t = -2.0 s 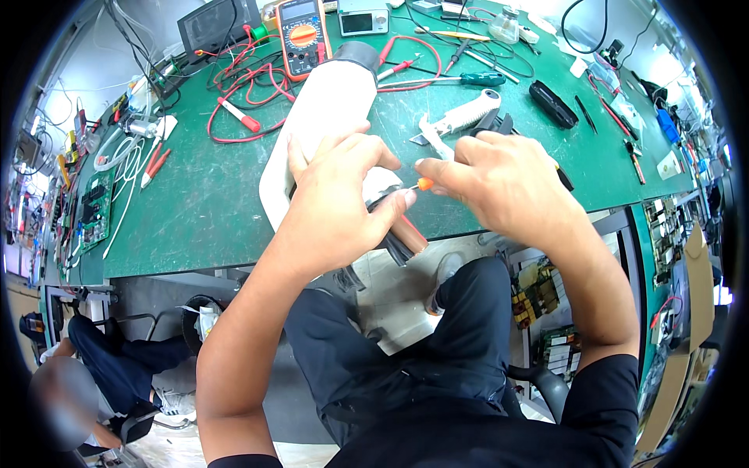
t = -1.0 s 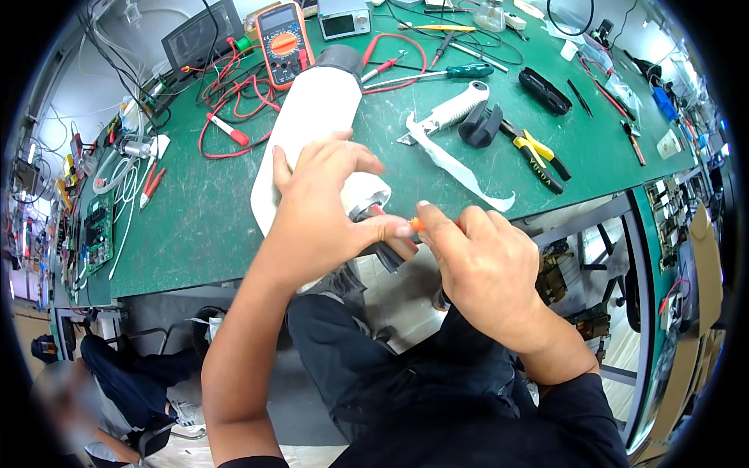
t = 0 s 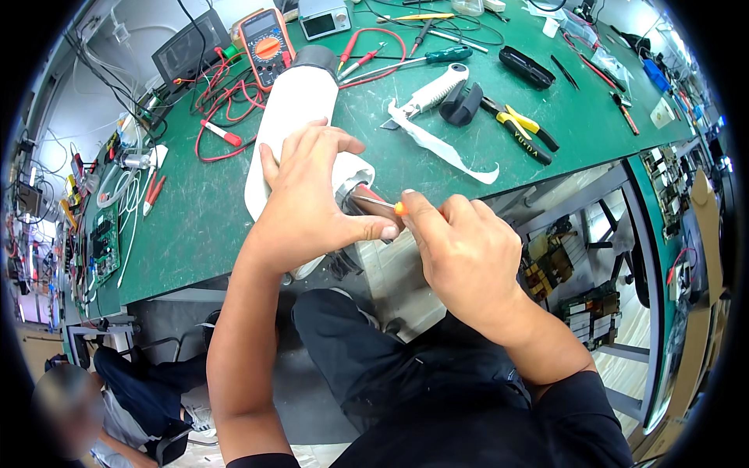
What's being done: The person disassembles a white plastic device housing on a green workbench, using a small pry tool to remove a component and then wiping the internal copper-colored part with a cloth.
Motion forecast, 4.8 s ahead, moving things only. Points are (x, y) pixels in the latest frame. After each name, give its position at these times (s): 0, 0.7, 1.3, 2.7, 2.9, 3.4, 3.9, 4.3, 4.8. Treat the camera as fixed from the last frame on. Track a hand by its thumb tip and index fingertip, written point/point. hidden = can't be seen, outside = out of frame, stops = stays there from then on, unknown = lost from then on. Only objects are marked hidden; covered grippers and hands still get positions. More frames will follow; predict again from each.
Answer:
orange-handled pry tool: (400, 208) (396, 200) (398, 205) (453, 204) (411, 186) (397, 162) (401, 187) (401, 193) (422, 191)
left hand: (393, 237)/(351, 153) (385, 209)/(347, 152) (386, 213)/(345, 148) (388, 214)/(350, 129) (387, 216)/(347, 131) (385, 193)/(351, 136) (393, 194)/(351, 135) (393, 192)/(343, 133) (385, 224)/(342, 138)
right hand: (419, 225)/(418, 203) (419, 219)/(426, 208) (421, 228)/(426, 208) (470, 223)/(472, 207) (437, 198)/(438, 191) (426, 170)/(426, 164) (422, 206)/(423, 191) (431, 209)/(430, 186) (445, 207)/(445, 198)

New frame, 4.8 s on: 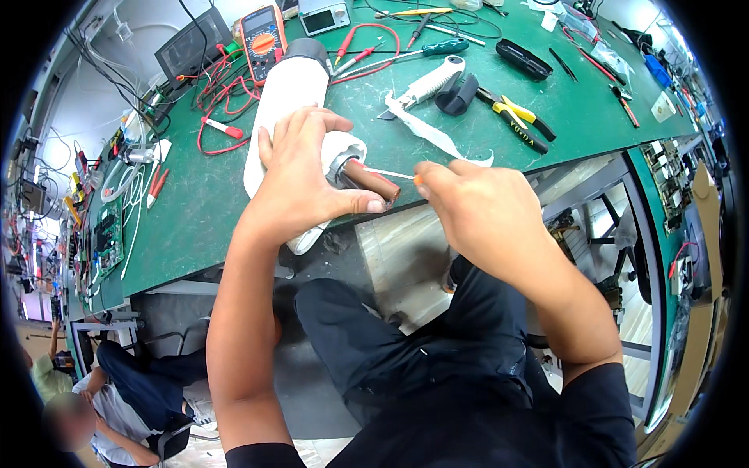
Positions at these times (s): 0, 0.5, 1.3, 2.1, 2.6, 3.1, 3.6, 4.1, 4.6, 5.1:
orange-handled pry tool: (418, 179) (376, 155) (393, 186) (418, 118) (427, 119) (427, 119) (400, 118) (406, 112) (374, 149) (367, 156)
white plastic device housing with cable stub: (287, 103) (287, 103) (287, 103) (286, 102) (286, 101) (297, 105) (319, 118) (315, 119) stops
white cloth strip: (433, 135) (433, 135) (433, 135) (433, 135) (433, 135) (433, 135) (399, 106) (383, 117) (381, 163) (379, 162)
left hand: (381, 211)/(339, 128) (369, 183)/(344, 131) (381, 195)/(344, 130) (365, 206)/(335, 109) (327, 175)/(331, 107) (319, 167)/(324, 112) (298, 156)/(317, 113) (281, 141)/(307, 112) (285, 141)/(310, 115) (288, 131)/(310, 108)
right hand: (440, 194)/(440, 185) (414, 161)/(410, 153) (407, 204)/(405, 177) (432, 134)/(425, 108) (355, 189)/(370, 169) (354, 204)/(368, 181) (406, 135)/(415, 122) (424, 126)/(432, 116) (396, 170)/(397, 155) (406, 199)/(411, 192)

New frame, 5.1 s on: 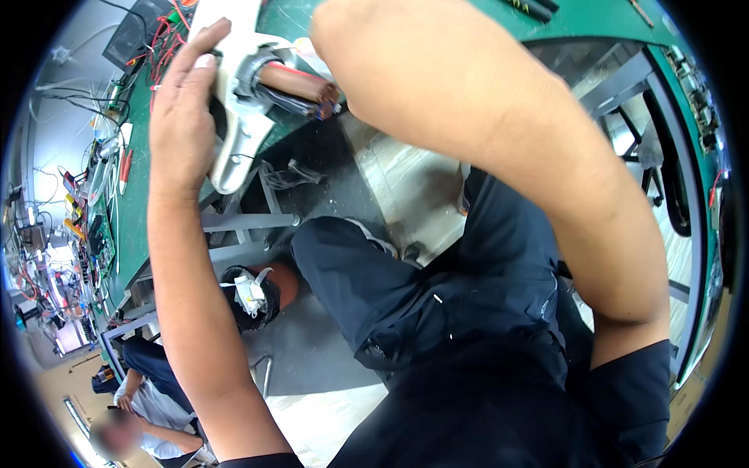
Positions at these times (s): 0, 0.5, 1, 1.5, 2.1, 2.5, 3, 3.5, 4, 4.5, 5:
white plastic device housing with cable stub: (235, 41) (235, 35) (231, 40) (235, 41) (210, 43) (215, 35) stops
white cloth strip: (305, 49) (358, 106) (369, 83) (339, 65) (306, 47) stops
left hand: (202, 58)/(229, 27) (193, 58)/(218, 28) (190, 56)/(202, 36) (302, 123)/(239, 15) (337, 118)/(223, 39) (339, 122)/(230, 37) (338, 117)/(231, 40) (337, 114)/(235, 39) (337, 110)/(241, 32) (330, 105)/(245, 27) (329, 107)/(245, 25)
right hand: (346, 81)/(356, 74) (339, 85)/(336, 75) (320, 84)/(317, 73) (334, 77)/(334, 66) (334, 73)/(341, 59) (349, 83)/(337, 76) (354, 91)/(345, 66) (344, 82)/(338, 63) (337, 88)/(329, 79) (337, 91)/(329, 81) (341, 96)/(335, 86)

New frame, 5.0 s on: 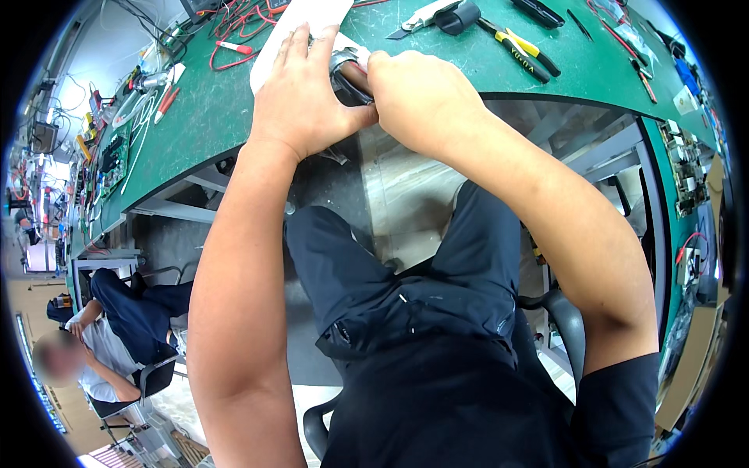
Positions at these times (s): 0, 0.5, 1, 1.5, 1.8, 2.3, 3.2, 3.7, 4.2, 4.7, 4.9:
white plastic device housing with cable stub: (308, 21) (309, 22) (306, 24) (320, 21) (320, 21) (319, 20) (312, 26) (310, 36) (311, 37) (313, 35) (313, 30)
white cloth strip: (363, 55) (369, 61) (371, 62) (367, 65) (368, 66) (371, 69) hidden hidden hidden hidden hidden
left hand: (368, 106)/(328, 23) (376, 108)/(325, 24) (381, 116)/(314, 28) (373, 115)/(311, 29) (369, 107)/(313, 27) (367, 102)/(314, 27) (367, 113)/(305, 33) (363, 111)/(299, 35) (339, 93)/(324, 40) (372, 103)/(300, 35) (371, 105)/(297, 34)
right hand: (382, 98)/(379, 91) (379, 95)/(386, 89) (381, 80)/(396, 82) (378, 71)/(382, 84) (378, 80)/(381, 93) (379, 87)/(384, 94) (369, 98)/(369, 87) (365, 99)/(363, 86) (361, 107)/(358, 91) (388, 103)/(392, 88) (379, 100)/(393, 90)

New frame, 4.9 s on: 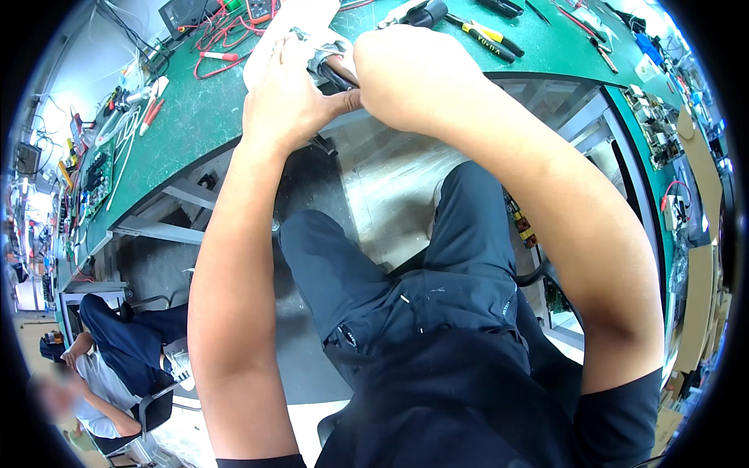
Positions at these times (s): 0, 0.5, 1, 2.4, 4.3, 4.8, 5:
left hand: (355, 96)/(285, 35) (345, 95)/(288, 35) (325, 87)/(298, 39) (355, 91)/(286, 36) (318, 104)/(311, 47) (298, 89)/(333, 55) (304, 87)/(331, 55)
right hand: (367, 83)/(378, 75) (351, 82)/(347, 72) (350, 95)/(341, 76) (366, 85)/(370, 82) (386, 63)/(395, 75) (374, 67)/(381, 83) (387, 69)/(395, 81)

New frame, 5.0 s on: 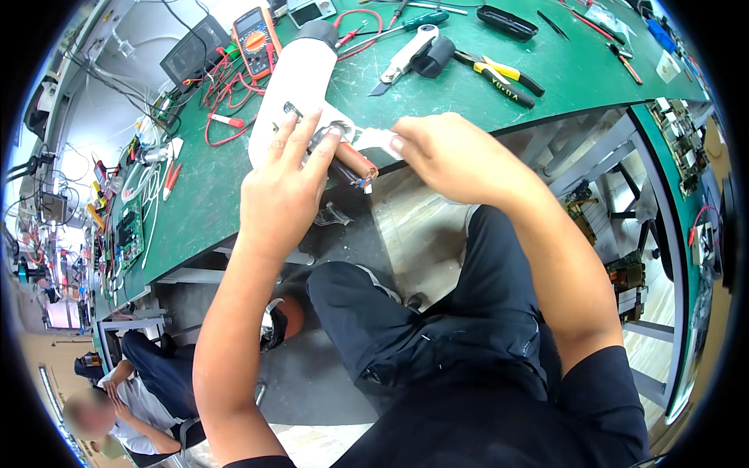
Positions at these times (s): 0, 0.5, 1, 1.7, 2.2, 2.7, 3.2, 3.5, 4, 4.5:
orange-handled pry tool: hidden (375, 131) (361, 131) (371, 140) (396, 68) (405, 71) stops
white cloth strip: (380, 140) (392, 140) (377, 139) (391, 149) (416, 88) (446, 105) stops
gray cable collar with white wrapping: (325, 139) (325, 139) (325, 139) (325, 139) (325, 139) (333, 157) (346, 164) (349, 165) (405, 204) (448, 161)
left hand: (312, 165)/(333, 131) (328, 162)/(340, 132) (342, 179)/(355, 151) (343, 193)/(344, 133) (288, 181)/(294, 108) (305, 142)/(299, 110) (306, 141)/(299, 112) (313, 145)/(301, 112) (311, 150)/(297, 108) (311, 151)/(292, 111)
right hand: (393, 143)/(405, 150) (399, 139)/(410, 151) (385, 141)/(399, 150) (395, 152)/(407, 153) (429, 81)/(420, 56) (336, 175)/(362, 153) (346, 182)/(380, 160) (337, 182)/(376, 168) (376, 219)/(403, 176) (478, 127)/(420, 150)

